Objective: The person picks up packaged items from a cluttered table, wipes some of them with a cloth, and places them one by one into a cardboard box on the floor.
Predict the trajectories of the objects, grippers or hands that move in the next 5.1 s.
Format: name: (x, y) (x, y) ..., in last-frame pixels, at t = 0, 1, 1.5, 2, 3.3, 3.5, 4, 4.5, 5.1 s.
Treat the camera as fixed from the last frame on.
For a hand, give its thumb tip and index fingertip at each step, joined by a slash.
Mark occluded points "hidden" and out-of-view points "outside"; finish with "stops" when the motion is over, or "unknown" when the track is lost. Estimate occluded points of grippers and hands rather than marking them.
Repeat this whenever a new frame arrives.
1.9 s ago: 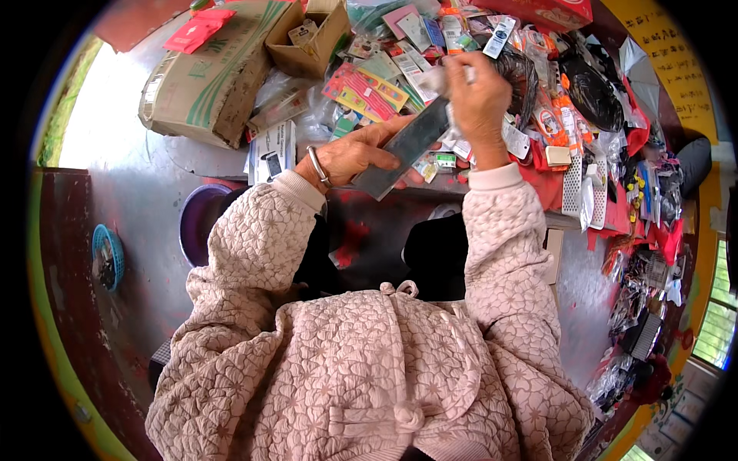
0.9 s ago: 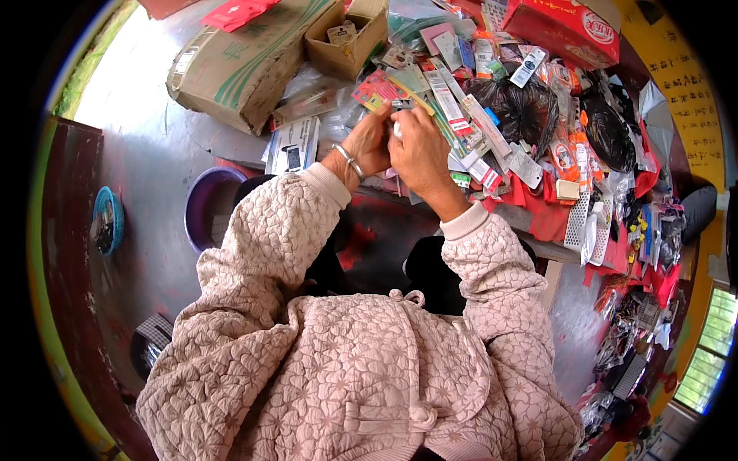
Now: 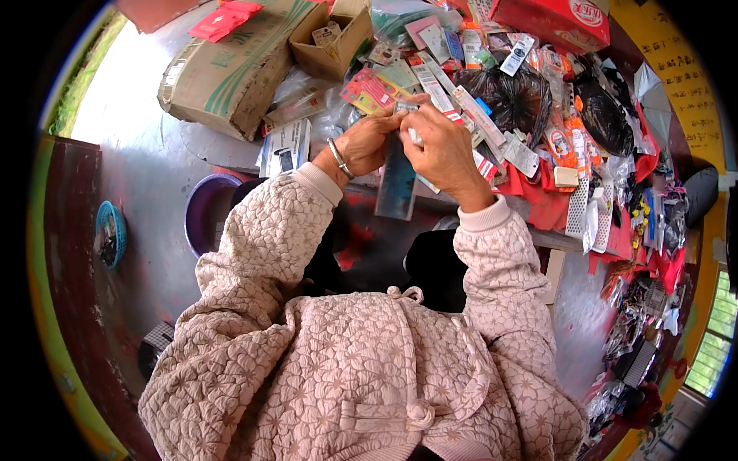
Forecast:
blue flat package: (398, 171) (388, 172) (392, 183) (406, 192) (395, 172) (394, 182) (396, 174) (349, 91) (411, 98)
white wiping cloth: (415, 138) (450, 123) (451, 165) (439, 141) (458, 141) (434, 166) (396, 146) (426, 211) (416, 202)
left hand: (403, 110)/(418, 104) (415, 125)/(422, 129) (417, 132)/(425, 132) (419, 149)/(421, 160) (410, 148)/(434, 131) (407, 166)/(431, 139) (397, 114)/(419, 119) (318, 49)/(354, 37) (380, 83)/(372, 70)
right hand: (407, 133)/(411, 128) (430, 116)/(433, 111) (437, 117)/(442, 128) (444, 96)/(452, 96) (480, 86)/(481, 90) (422, 104)/(430, 101) (413, 95)/(428, 91) (411, 156)/(416, 160) (414, 142)/(421, 146)

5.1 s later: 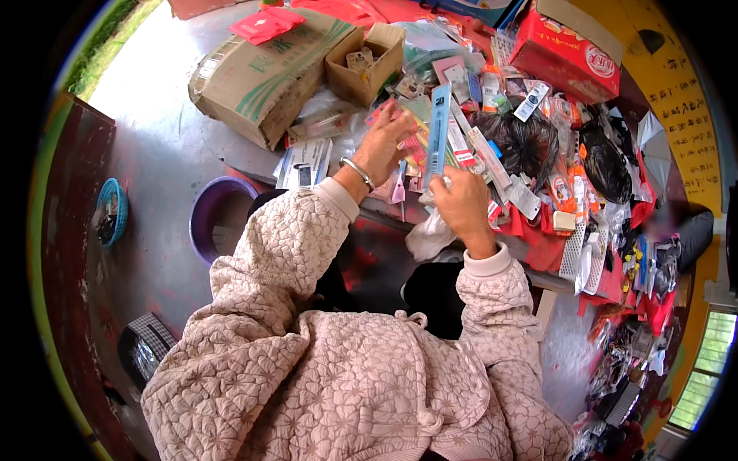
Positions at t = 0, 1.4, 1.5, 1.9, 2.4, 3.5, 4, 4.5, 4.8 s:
blue flat package: (438, 136) (429, 180) (429, 189) (435, 150) (430, 170) (454, 104) (544, 329) (509, 290) (509, 290)
white wiping cloth: (430, 233) (461, 169) (457, 176) (410, 182) (475, 198) (480, 191) (532, 350) (482, 318) (482, 314)
left hand: (412, 118)/(404, 104) (432, 150)/(456, 171) (438, 152)/(459, 172) (420, 188)/(439, 158) (431, 142)/(460, 156) (426, 131)/(438, 147) (423, 173)/(423, 182) (410, 177)/(411, 184) (412, 181)/(413, 187)
right hand: (436, 177)/(441, 181) (473, 131)/(482, 136) (466, 131)/(476, 135) (399, 174)/(409, 173) (503, 144)/(502, 155) (517, 156)/(514, 158) (554, 336)/(551, 335) (495, 305)/(500, 305) (491, 297)/(494, 292)

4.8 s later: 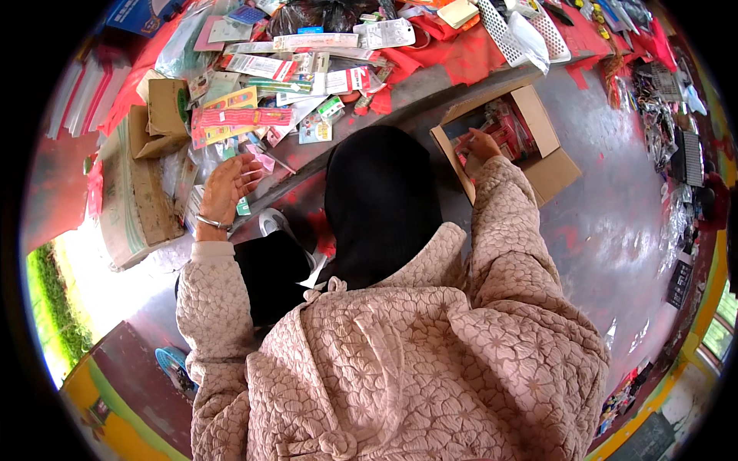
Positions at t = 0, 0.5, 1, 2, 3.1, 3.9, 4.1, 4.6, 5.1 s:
white wiping cloth: (473, 165) (473, 181) (498, 162) hidden (252, 71) (209, 148) (281, 42) (229, 115) (245, 137)
green pencil package: (243, 206) (243, 206) (243, 206) (239, 175) (218, 180) (196, 185) (185, 179) (189, 170) (205, 186)
left hand: (236, 160)/(250, 156) (251, 156)/(265, 157) (151, 166)/(159, 151) (125, 196)/(128, 184) (241, 177)/(247, 139) (214, 172)/(221, 135) (206, 184)/(215, 142) (216, 173)/(224, 141) (208, 158)/(223, 134)
right hand: (466, 143)/(467, 134) (467, 160)/(462, 154) (497, 132)/(491, 135) (252, 191)/(241, 189) (215, 43)/(225, 42) (188, 113)/(189, 106) (264, 13)/(277, 4) (184, 94)/(200, 92) (199, 117)/(211, 112)

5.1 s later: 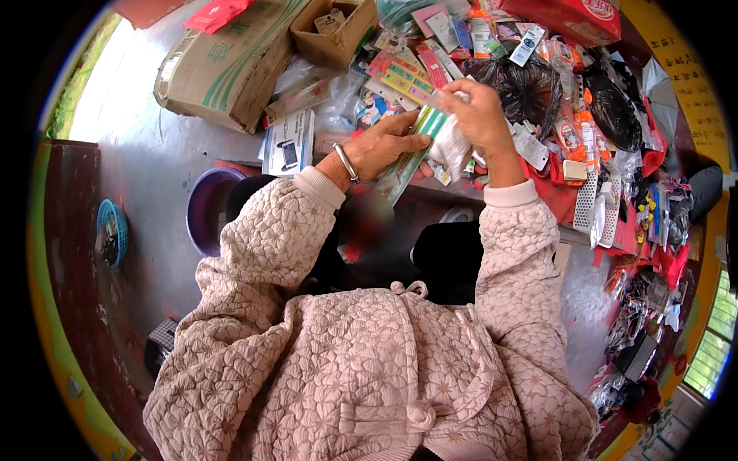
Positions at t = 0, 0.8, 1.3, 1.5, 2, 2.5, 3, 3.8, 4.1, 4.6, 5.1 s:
white wiping cloth: (451, 148) (476, 124) (426, 177) (433, 181) (390, 158) (420, 178) (435, 166) (436, 128) (462, 116) (431, 188) (405, 176)
green pencil package: (413, 152) (412, 172) (392, 111) (398, 118) (367, 95) (375, 87) (380, 104) (410, 162) (402, 151) (363, 93) (366, 102)
left hand: (432, 136)/(439, 127) (432, 151)/(452, 132) (377, 71)/(383, 55) (394, 79)/(415, 71) (353, 65)/(373, 56) (350, 57)/(374, 55) (376, 63)/(402, 55) (428, 137)/(438, 146) (427, 126)/(440, 134) (349, 56)/(371, 45) (358, 60)/(370, 47)
right hand: (439, 94)/(441, 99) (487, 74)/(493, 78) (393, 145)/(389, 151) (399, 148)/(401, 159) (380, 134)/(390, 132) (404, 127)/(407, 139) (437, 110)/(444, 108) (439, 94)/(441, 94) (492, 86)/(497, 85) (398, 148)/(423, 153) (399, 148)/(405, 150)

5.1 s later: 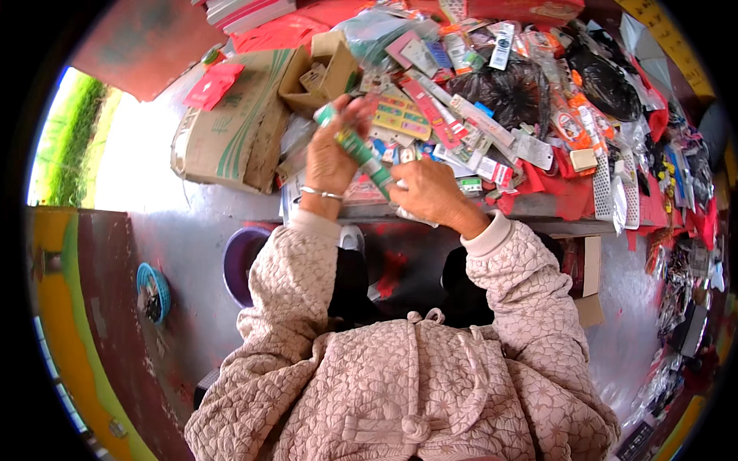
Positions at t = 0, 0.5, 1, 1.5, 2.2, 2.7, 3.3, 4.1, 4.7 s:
white wiping cloth: (406, 211) (404, 213) (403, 215) (588, 247) (524, 305) (527, 304) (486, 160) (480, 161) (460, 151)
green pencil package: (356, 150) (365, 158) (358, 156) (599, 199) (538, 281) hidden hidden hidden hidden
pink-red striped pencil package: (431, 112) (431, 112) (431, 112) (431, 112) (431, 112) (431, 112) (431, 112) (447, 103) (379, 146)
left hand: (336, 115)/(346, 98) (344, 118)/(351, 111) (331, 109)/(357, 109) (331, 110)/(350, 107) (372, 148)/(383, 153) (394, 155)/(406, 164) (450, 181)/(455, 199) (422, 157)/(431, 156) (379, 135)/(387, 124)
right hand: (394, 187)/(402, 186) (398, 193)/(401, 190) (376, 194)/(382, 186) (597, 213)/(599, 218) (537, 297)/(536, 294) (533, 290)/(535, 288) (465, 134)/(479, 129) (466, 142)/(456, 140) (465, 117)/(464, 122)

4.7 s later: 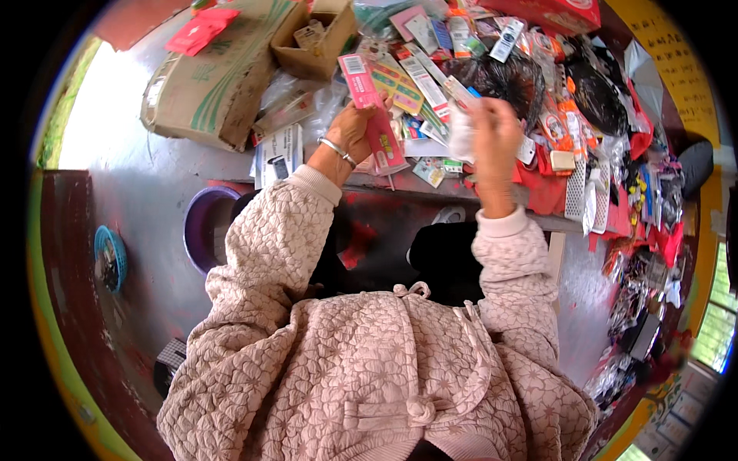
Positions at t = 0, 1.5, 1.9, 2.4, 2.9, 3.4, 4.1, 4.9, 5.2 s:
white wiping cloth: (462, 134) (462, 125) (433, 108) (434, 114) (435, 120) (499, 104) (412, 117) (440, 121) (421, 124)
pink-red striped pencil package: (372, 114) (419, 158) (412, 161) (389, 107) (423, 157) (398, 142) (392, 122) (404, 124) (401, 130)
left hand: (376, 103)/(385, 93) (432, 146)/(451, 139) (419, 137)/(432, 136) (381, 100)/(402, 97) (430, 167)/(437, 126) (405, 136)/(411, 114) (406, 114)/(404, 99) (406, 108)/(410, 97) (408, 102)/(415, 102)
right hand: (475, 103)/(472, 108) (465, 95)/(470, 93) (439, 93)/(443, 95) (368, 177)/(379, 175) (443, 110)/(450, 105) (514, 91)/(481, 87) (475, 104)/(472, 105) (496, 94)/(482, 85) (439, 133)/(437, 123)

